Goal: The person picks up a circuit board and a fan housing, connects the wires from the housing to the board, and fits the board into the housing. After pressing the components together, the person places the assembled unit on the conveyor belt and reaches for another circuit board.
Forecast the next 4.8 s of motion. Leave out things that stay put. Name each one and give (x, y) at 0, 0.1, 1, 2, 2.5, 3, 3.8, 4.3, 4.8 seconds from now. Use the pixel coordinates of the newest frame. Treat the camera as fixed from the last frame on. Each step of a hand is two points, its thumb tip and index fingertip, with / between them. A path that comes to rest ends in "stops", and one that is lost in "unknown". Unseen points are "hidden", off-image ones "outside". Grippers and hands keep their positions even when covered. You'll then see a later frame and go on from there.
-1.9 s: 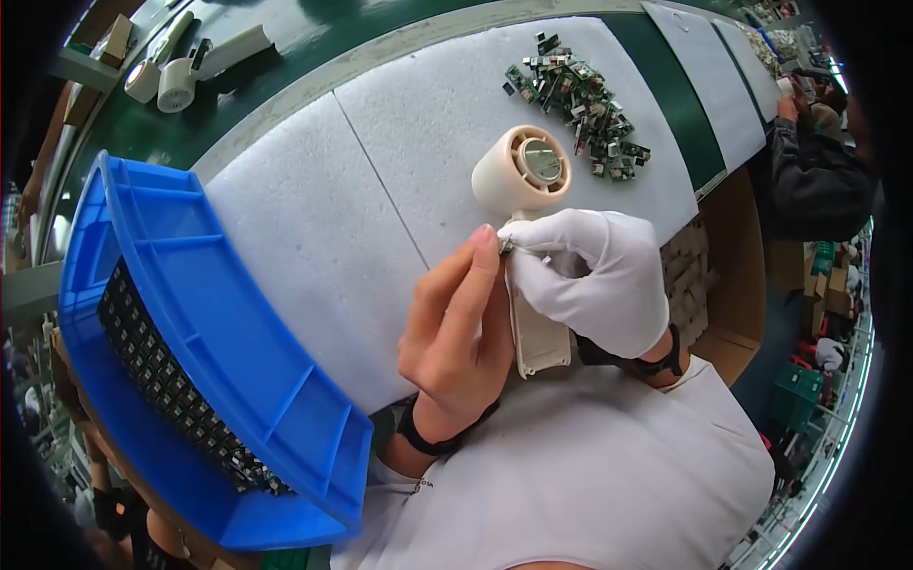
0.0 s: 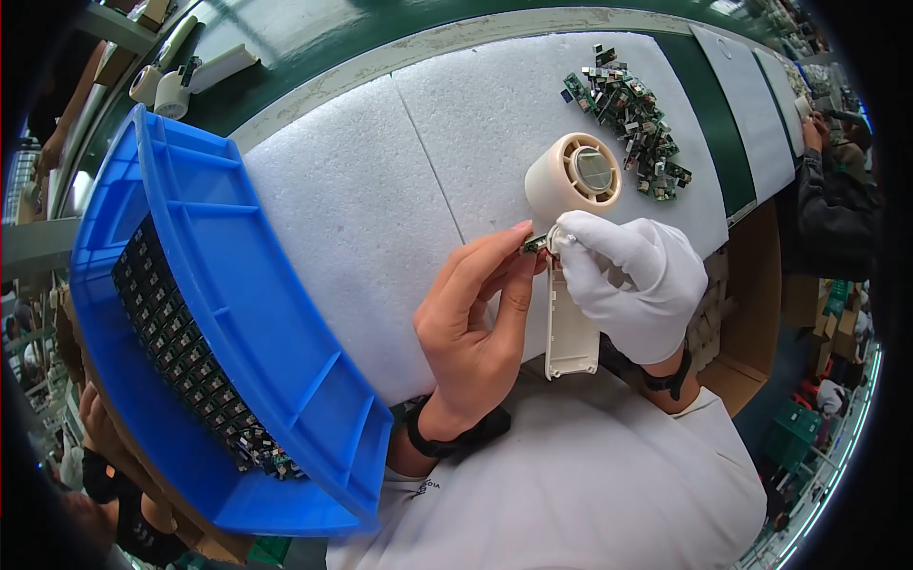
cream fan housing: (573, 221) (575, 218) (584, 217) (583, 221) (574, 247) (539, 128) outside stops
small green circuit board: hidden hidden (559, 258) (565, 265) (540, 259) (484, 106) outside stops
small green circuit board: hidden hidden hidden hidden hidden hidden hidden (630, 204) (650, 231)
right hand: (574, 247)/(569, 235) (575, 243)/(573, 228) (587, 256)/(577, 241) (568, 274)/(572, 258) (578, 225)/(581, 183) (532, 73)/(525, 67) outside outside outside

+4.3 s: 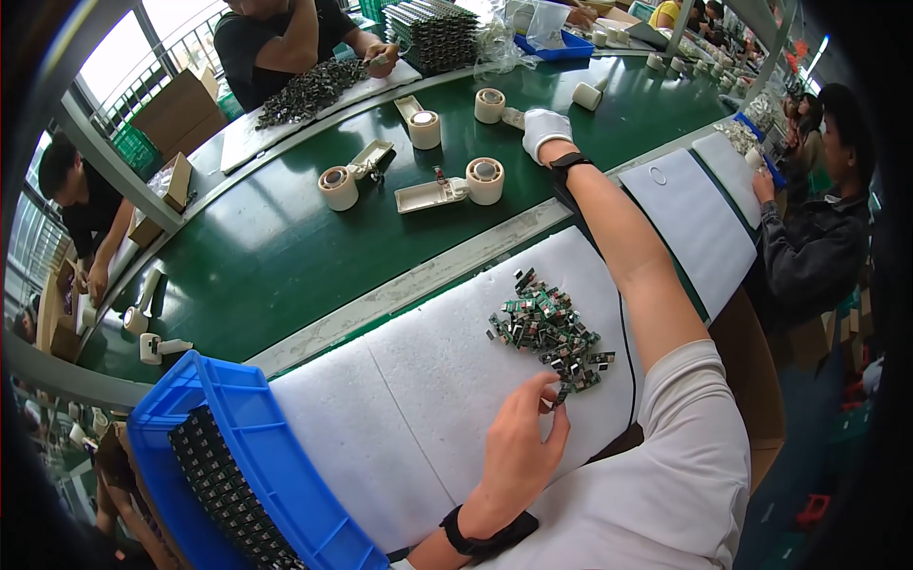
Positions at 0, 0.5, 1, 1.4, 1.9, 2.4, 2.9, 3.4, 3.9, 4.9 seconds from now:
cream fan housing: (502, 111) (514, 133) (527, 242) (476, 425) (469, 426) (473, 422) (475, 419) (471, 421) (470, 430) (468, 435)
small green circuit board: (558, 398) (573, 417) (530, 457) (491, 489) (513, 509) (518, 509) (519, 508) (437, 489) (455, 497) (437, 480)
left hand: (562, 409)/(558, 383) (577, 419)/(575, 407) (590, 462)/(599, 446) (493, 497)/(477, 496) (500, 512)/(503, 513) (505, 515)/(506, 513) (505, 514)/(507, 510) (463, 496)/(425, 489) (465, 498)/(442, 494) (446, 487)/(430, 471)
right hand: (526, 132)/(530, 126) (542, 153)/(543, 142) (569, 229)/(578, 212) (519, 441)/(531, 432) (471, 471)/(495, 464) (508, 466)/(483, 444) (484, 458)/(462, 455) (480, 455)/(471, 455) (478, 468)/(477, 465) (469, 474)/(466, 467)

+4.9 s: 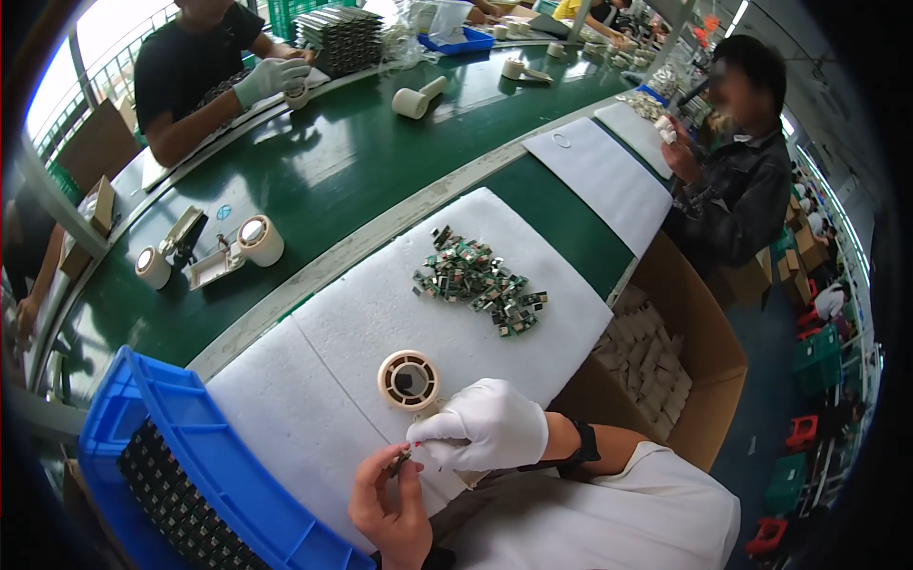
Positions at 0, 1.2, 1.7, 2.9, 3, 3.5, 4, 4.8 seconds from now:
cream fan housing: (415, 399) (434, 406) (433, 405) (425, 403) stops
small green circuit board: (398, 462) (444, 429) (447, 436) (447, 443) (448, 443) (455, 436) (441, 425) (447, 438)
left hand: (409, 469)/(387, 454) (418, 458)/(412, 433) (421, 466)/(420, 442) (423, 466)/(417, 442) (422, 467)/(416, 443) (428, 460)/(421, 438) (426, 457)/(415, 433) (428, 459)/(423, 440)
right hand: (429, 446)/(424, 439) (449, 431)/(435, 433) (448, 441)/(434, 436) (441, 452)/(432, 434) (440, 452)/(432, 436) (442, 445)/(436, 430) (478, 463)/(448, 463) (453, 431)/(442, 433)

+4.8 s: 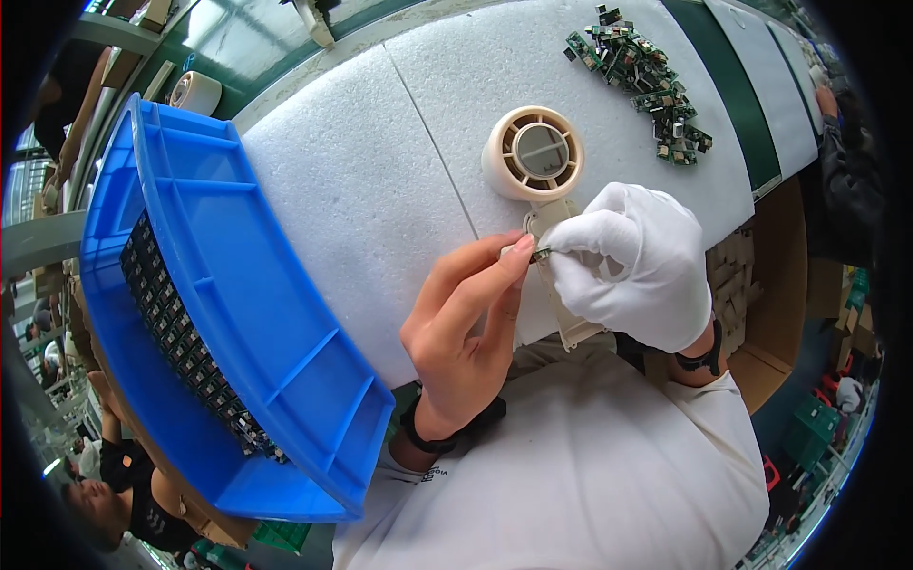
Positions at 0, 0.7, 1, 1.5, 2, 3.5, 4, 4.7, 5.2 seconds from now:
cream fan housing: (545, 192) (540, 196) (541, 191) (537, 221) outside stops
small green circuit board: (539, 255) (537, 265) (531, 260) (519, 246) hidden (245, 9) stops
small green circuit board: hidden hidden hidden hidden hidden (599, 67) (572, 204) (534, 257) (518, 275)
left hand: (516, 273)/(525, 242) (506, 289)/(522, 265) (508, 290)/(523, 266) (496, 273)/(490, 248) (495, 281)/(470, 258) (529, 282)/(538, 268) (533, 281)/(522, 256) (525, 275)/(519, 245) (510, 293)/(517, 268)
right hand: (562, 246)/(557, 242) (537, 276)/(545, 267) (536, 268)/(542, 265) (508, 167)/(497, 103) (468, 3)/outside (614, 71)/(598, 45) (608, 203)/(577, 167) (594, 207)/(549, 193) (636, 33)/(608, 2)

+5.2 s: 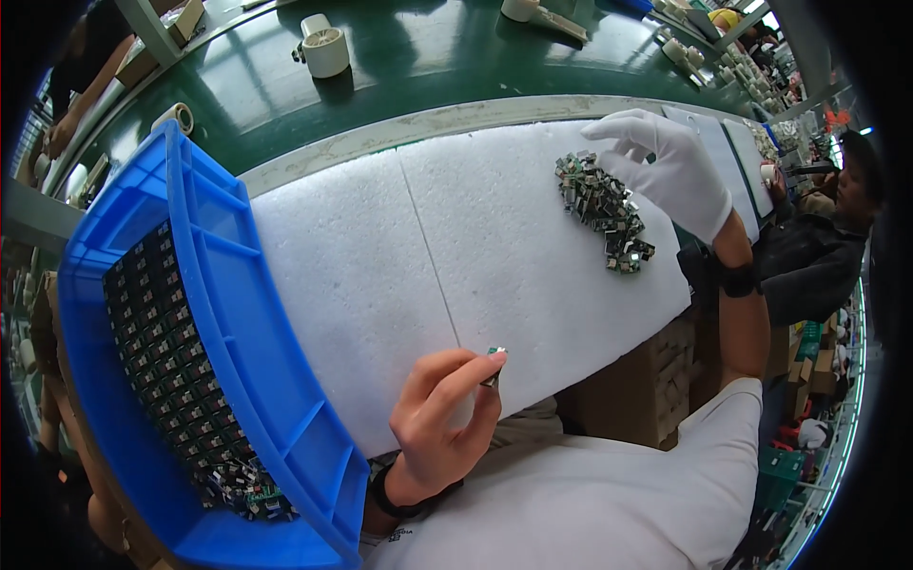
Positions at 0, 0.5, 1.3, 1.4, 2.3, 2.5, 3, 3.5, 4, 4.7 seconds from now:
cream fan housing: (535, 13) (535, 13) (507, 28) (505, 33) (543, 294) (532, 298) (527, 295) stops
small green circuit board: (494, 365) (503, 362) (518, 362) (521, 361) (543, 413) hidden hidden hidden (507, 394) (528, 404)
left hand: (483, 380)/(495, 359) (488, 383)/(515, 361) (501, 383)/(528, 359) (504, 383)/(530, 360) (515, 417)/(532, 401) (532, 431)/(561, 420) (533, 431)/(562, 419) (539, 440)/(564, 414) (501, 401)/(509, 380) (498, 399)/(517, 383)
right hand: (608, 163)/(591, 135) (571, 39)/(573, 31) (525, 37)/(524, 34) (531, 42)/(524, 37) (561, 357)/(565, 346) (536, 354)/(534, 338) (544, 342)/(527, 320) (529, 343)/(506, 331) (517, 336)/(511, 327) (512, 332)/(508, 326)

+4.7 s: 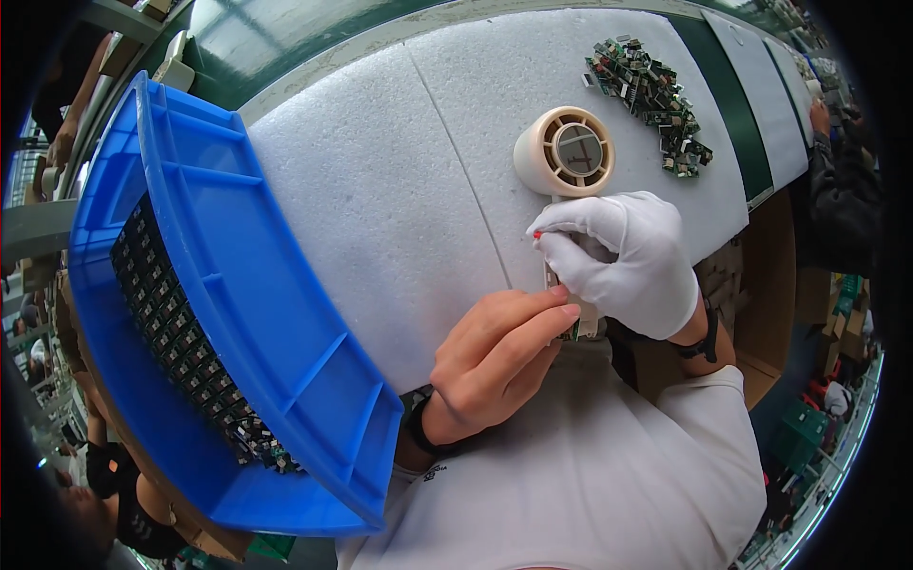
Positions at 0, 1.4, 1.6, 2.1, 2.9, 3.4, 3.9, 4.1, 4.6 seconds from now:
cream fan housing: (568, 190) (575, 209) (574, 216) (577, 224) (567, 225) stops
small green circuit board: (573, 328) (530, 265) (535, 271) (542, 286) (551, 289) (542, 276) stops
left hand: (540, 322)/(561, 303) (520, 284)/(519, 239) (519, 287)/(528, 250) (523, 299)/(539, 263) (525, 304)/(546, 270) (526, 294)/(536, 253) (530, 292)/(535, 251) (530, 295)/(537, 255) (526, 296)/(540, 262)
right hand: (552, 241)/(547, 234) (564, 261)/(563, 260) (570, 264)/(565, 263) (577, 282)/(573, 278) (563, 300)/(556, 276) (604, 303)/(584, 299) (583, 281)/(573, 282) (575, 268)/(568, 265) (573, 260)/(568, 259)

